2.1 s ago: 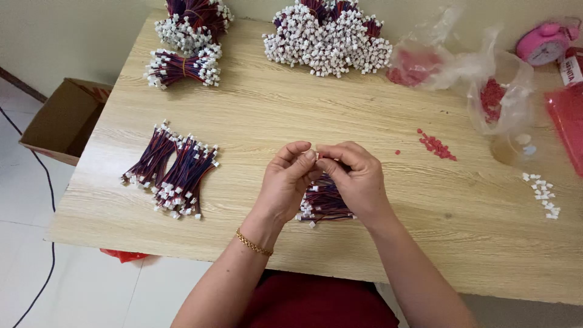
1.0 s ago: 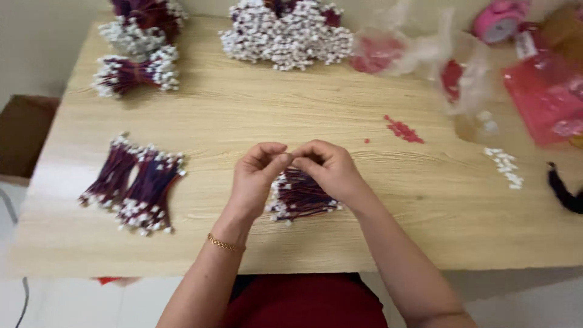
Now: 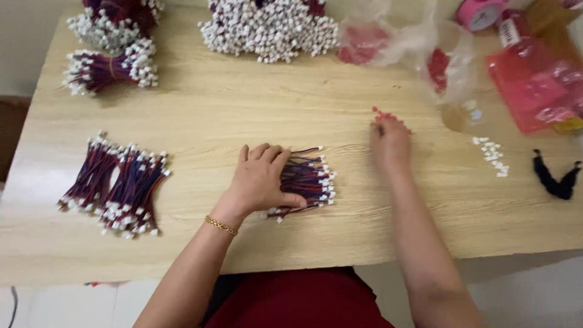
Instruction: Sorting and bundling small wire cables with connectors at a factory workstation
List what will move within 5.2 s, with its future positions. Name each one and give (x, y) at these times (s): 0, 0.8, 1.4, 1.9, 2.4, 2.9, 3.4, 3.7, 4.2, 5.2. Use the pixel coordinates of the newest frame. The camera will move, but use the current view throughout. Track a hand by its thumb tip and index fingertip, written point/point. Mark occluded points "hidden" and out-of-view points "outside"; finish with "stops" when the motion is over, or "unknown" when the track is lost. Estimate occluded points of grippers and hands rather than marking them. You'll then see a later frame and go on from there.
small bunch of red-blue wires: (301, 182) (261, 159) (275, 167) (279, 152) (277, 160) (270, 106) (227, 121) (260, 92) stops
large pile of red-blue wires: (118, 187) (118, 187) (118, 187) (112, 188) (151, 195) (194, 183) (214, 163) (242, 143) (250, 133) (239, 137)
left hand: (309, 206)/(289, 154) (270, 179)/(242, 156) (263, 209)/(257, 188) (100, 191)/(62, 183) (192, 235)/(136, 202) (175, 233)/(159, 180) (231, 200)/(225, 155) (269, 174)/(258, 130) (290, 171)/(277, 122) (287, 170)/(278, 135)
right hand: (374, 126)/(375, 125) (290, 203)/(293, 185) (258, 180)/(279, 149) (266, 165)/(277, 140) (267, 180)/(277, 149) (264, 122)/(266, 98) (225, 126)/(220, 109) (310, 105)/(313, 90) (367, 113)/(406, 97) (380, 93)/(377, 93)

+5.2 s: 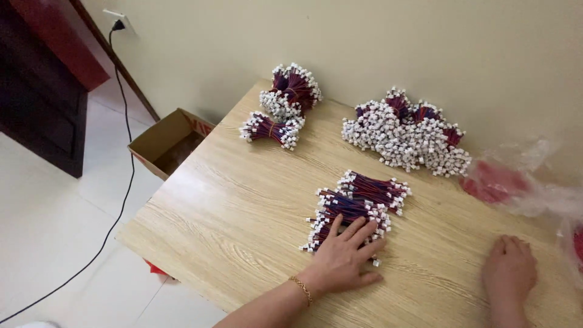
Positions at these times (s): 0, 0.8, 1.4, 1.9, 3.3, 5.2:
large pile of red-blue wires: (344, 223) (349, 223) (355, 220) (354, 221) (352, 212) (349, 217)
clear bag of dark red clips: (574, 244) (574, 244) (574, 244) (574, 244) outside hidden
left hand: (382, 279)/(384, 241) (383, 275)/(391, 243) (393, 277)/(399, 243) (392, 277)/(398, 243) (397, 265)/(394, 237) (382, 264)/(383, 237)
right hand: (503, 244)/(499, 242) (506, 240)/(502, 239) (514, 251)/(511, 236) (514, 248)/(512, 236) (582, 217)/outside unknown

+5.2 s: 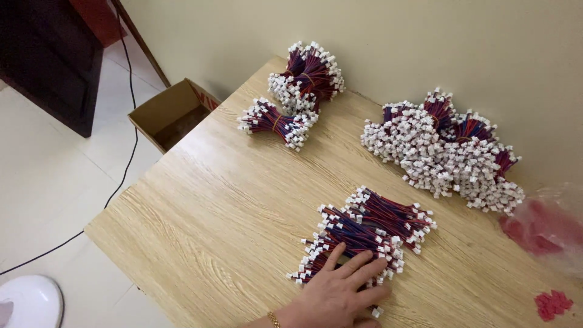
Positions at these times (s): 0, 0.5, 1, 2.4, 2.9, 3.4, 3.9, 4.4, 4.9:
small bunch of red-blue wires: (392, 217) (392, 217) (392, 217) (250, 189) (236, 188) (221, 187) (205, 186) stops
large pile of red-blue wires: (346, 248) (346, 249) (357, 253) (248, 218) (214, 215) stops
hourglass bundle of red-blue wires: (276, 123) (276, 123) (276, 123) (276, 123) (282, 125) (293, 137) (362, 288) (359, 304) (348, 293)
orange rubber band: (276, 123) (276, 123) (276, 123) (276, 123) (298, 163) (327, 217) (370, 295) (360, 306) hidden
left hand: (377, 326)/(384, 292) (382, 326)/(390, 291) (343, 310)/(396, 240) (244, 252)/(239, 198) (254, 155)/(263, 113) (285, 154)/(287, 144) outside/(382, 314) outside/(373, 323) outside/(360, 321)

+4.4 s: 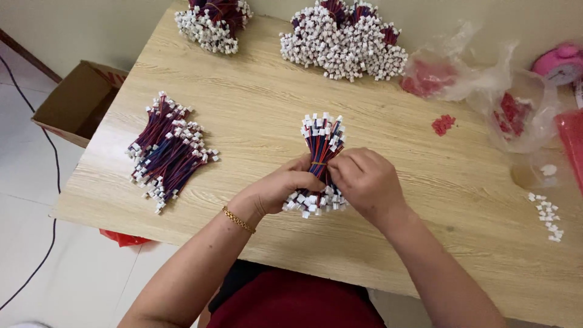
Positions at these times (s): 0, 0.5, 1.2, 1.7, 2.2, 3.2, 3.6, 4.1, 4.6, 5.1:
hourglass bundle of red-blue wires: (319, 166) (308, 161) (298, 172) (315, 166) (279, 161) (336, 144) (339, 151) (336, 159) (322, 149) (343, 131)
left hand: (318, 183)/(329, 164) (318, 165)/(317, 159) (319, 193)/(317, 174) (318, 190)/(316, 166) (297, 163)/(305, 157) (327, 150)/(326, 141) (339, 164)/(336, 134) (275, 172)/(271, 147) (326, 188)/(297, 147) (333, 127)/(325, 105)
right hand: (328, 164)/(334, 162) (360, 202)/(354, 197) (391, 150)/(383, 110) (340, 207)/(310, 175) (381, 142)/(368, 124) (566, 158)/(574, 161) (564, 167)/(561, 160) (386, 182)/(388, 168) (319, 192)/(328, 156) (334, 160)/(335, 150)

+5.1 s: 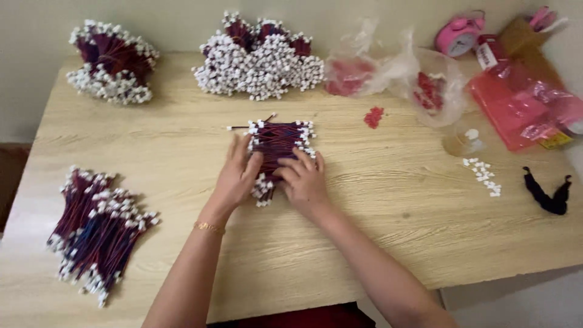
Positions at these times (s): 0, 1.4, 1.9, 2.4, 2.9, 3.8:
clear bag of pinkish-red clips: (353, 70) (349, 66) (347, 63) (343, 70) (353, 79) (347, 81)
left hand: (263, 156)/(251, 135) (270, 219)/(245, 185) (267, 201)/(250, 180) (263, 199)/(252, 178) (265, 214)/(250, 190) (270, 220)/(270, 202)
right hand: (277, 184)/(276, 175) (358, 61)/(361, 62) (330, 52)/(337, 56) (332, 60)/(334, 62) (371, 52)/(371, 49) (401, 145)/(401, 138)

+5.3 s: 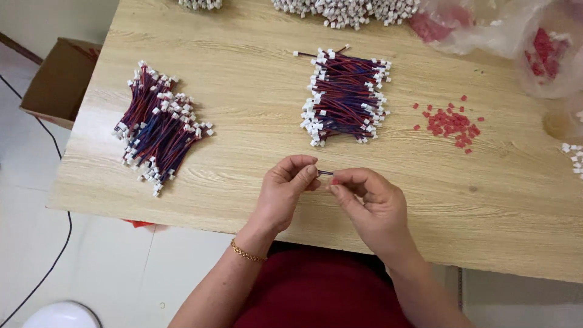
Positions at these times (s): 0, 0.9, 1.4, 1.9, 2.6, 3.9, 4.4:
single wire with white connectors: (324, 173) (318, 186) (323, 195) (318, 187) (332, 190) stops
left hand: (314, 168)/(314, 161) (313, 177)/(310, 163) (324, 188)/(322, 168) (316, 164)/(314, 153) (330, 105)/(331, 103) (313, 147)/(315, 137) (325, 155)/(323, 140)
right hand: (333, 190)/(336, 179) (320, 187)/(317, 177) (323, 198)/(323, 190) (334, 186)/(328, 180) (425, 141)/(426, 135) (337, 160)/(339, 153) (332, 156)/(334, 151)

